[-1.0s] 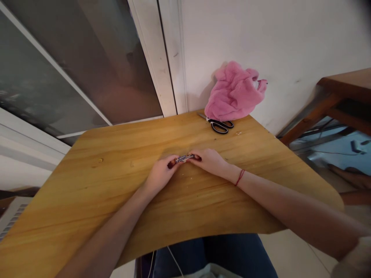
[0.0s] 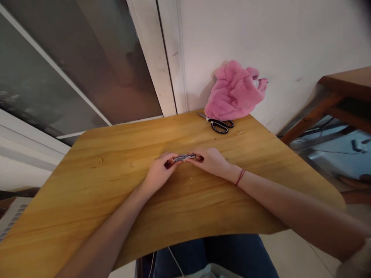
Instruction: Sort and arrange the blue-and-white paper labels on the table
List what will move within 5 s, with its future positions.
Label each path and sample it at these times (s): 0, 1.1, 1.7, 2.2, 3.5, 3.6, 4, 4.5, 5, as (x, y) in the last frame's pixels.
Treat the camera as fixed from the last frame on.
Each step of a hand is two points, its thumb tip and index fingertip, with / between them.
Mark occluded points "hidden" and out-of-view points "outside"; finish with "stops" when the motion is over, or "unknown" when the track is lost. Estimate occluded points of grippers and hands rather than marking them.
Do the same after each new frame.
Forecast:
stack of blue-and-white paper labels: (184, 158) (182, 160) (183, 160) (183, 160) (182, 163) stops
left hand: (180, 162)/(181, 160) (179, 165)/(179, 163) (178, 163)/(180, 161) (179, 163)/(182, 162) (176, 161)/(176, 163) (173, 163)/(173, 165) (172, 167)/(171, 171) (176, 163)/(175, 166) (181, 169)/(177, 164)
right hand: (188, 160)/(189, 157) (187, 165)/(189, 158) (189, 162)/(187, 158) (190, 161)/(189, 160) (187, 164)/(190, 165) (187, 163)/(189, 165) (188, 164)/(189, 165) (188, 163)/(189, 162) (189, 163)/(187, 161)

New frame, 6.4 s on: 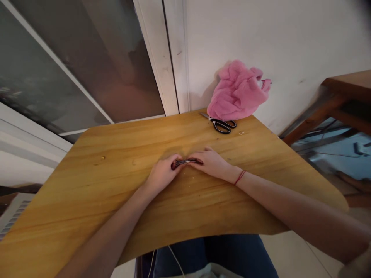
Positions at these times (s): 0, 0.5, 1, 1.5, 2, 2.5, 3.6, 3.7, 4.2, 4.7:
stack of blue-and-white paper labels: (185, 161) (186, 160) (186, 160) (186, 160) (189, 159) (187, 160) (184, 151) (184, 141) (169, 128) (172, 128)
left hand: (184, 165)/(182, 163) (182, 163)/(182, 164) (183, 163)/(183, 163) (182, 163)/(182, 163) (183, 162)/(185, 164) (186, 164)/(185, 163) (185, 154)/(183, 154) (184, 145)/(183, 145) (167, 126)/(171, 126) (171, 128)/(171, 128)

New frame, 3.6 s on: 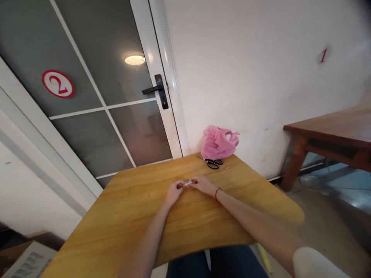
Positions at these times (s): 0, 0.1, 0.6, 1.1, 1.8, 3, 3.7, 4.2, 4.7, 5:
stack of blue-and-white paper labels: (187, 183) (187, 176) (176, 167) (178, 166) (179, 167) (179, 168) (172, 170) (171, 171) (177, 170) (179, 169)
left hand: (188, 185)/(187, 186) (187, 179)/(186, 179) (175, 166)/(178, 165) (177, 167)/(178, 167) (177, 168)/(176, 166) (173, 167)/(170, 166) (175, 167)/(173, 165) (174, 167)/(175, 166) (177, 166)/(179, 164) (178, 168)/(179, 166)

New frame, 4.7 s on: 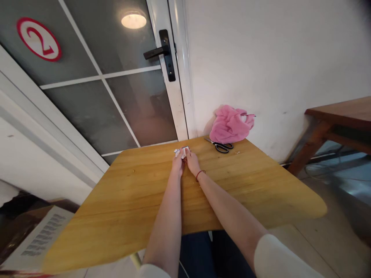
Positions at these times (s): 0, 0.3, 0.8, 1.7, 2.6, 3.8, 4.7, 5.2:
left hand: (183, 148)/(184, 147) (183, 150)/(185, 148) (182, 149)/(183, 149) (178, 150)/(179, 149) (188, 153)/(187, 152) (174, 150)/(179, 152) (179, 149)/(184, 147) (182, 151)/(183, 149)

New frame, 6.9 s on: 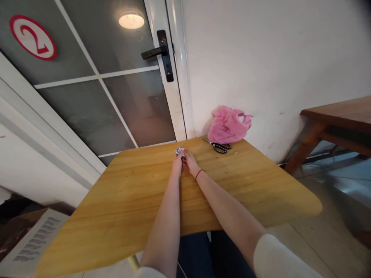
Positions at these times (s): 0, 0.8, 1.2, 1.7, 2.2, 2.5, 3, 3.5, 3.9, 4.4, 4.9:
stack of blue-and-white paper labels: (180, 152) (175, 152) (175, 154) (178, 155) (178, 155) (178, 155) (181, 156) (181, 159) (184, 163) (184, 161) (191, 158)
left hand: (183, 150)/(182, 147) (176, 151)/(177, 151) (174, 151)/(175, 151) (177, 152)/(178, 151) (176, 151)/(176, 151) (176, 152)/(176, 151) (175, 152)/(178, 149) (178, 152)/(177, 147) (173, 153)/(172, 149) (176, 150)/(178, 149) (183, 152)/(183, 149)
right hand: (183, 149)/(183, 156) (179, 153)/(180, 160) (182, 151)/(182, 154) (186, 150)/(184, 150) (185, 150)/(185, 149) (183, 150)/(183, 151) (185, 150)/(183, 154) (184, 150)/(182, 151) (195, 148)/(191, 146) (189, 148)/(186, 149) (191, 145)/(187, 146)

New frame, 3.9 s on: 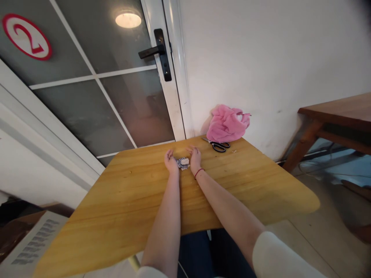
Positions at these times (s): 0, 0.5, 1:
stack of blue-and-white paper labels: (183, 163) (183, 161) (190, 158)
left hand: (172, 153)/(171, 149) (175, 150)/(177, 149) (182, 152)/(182, 148)

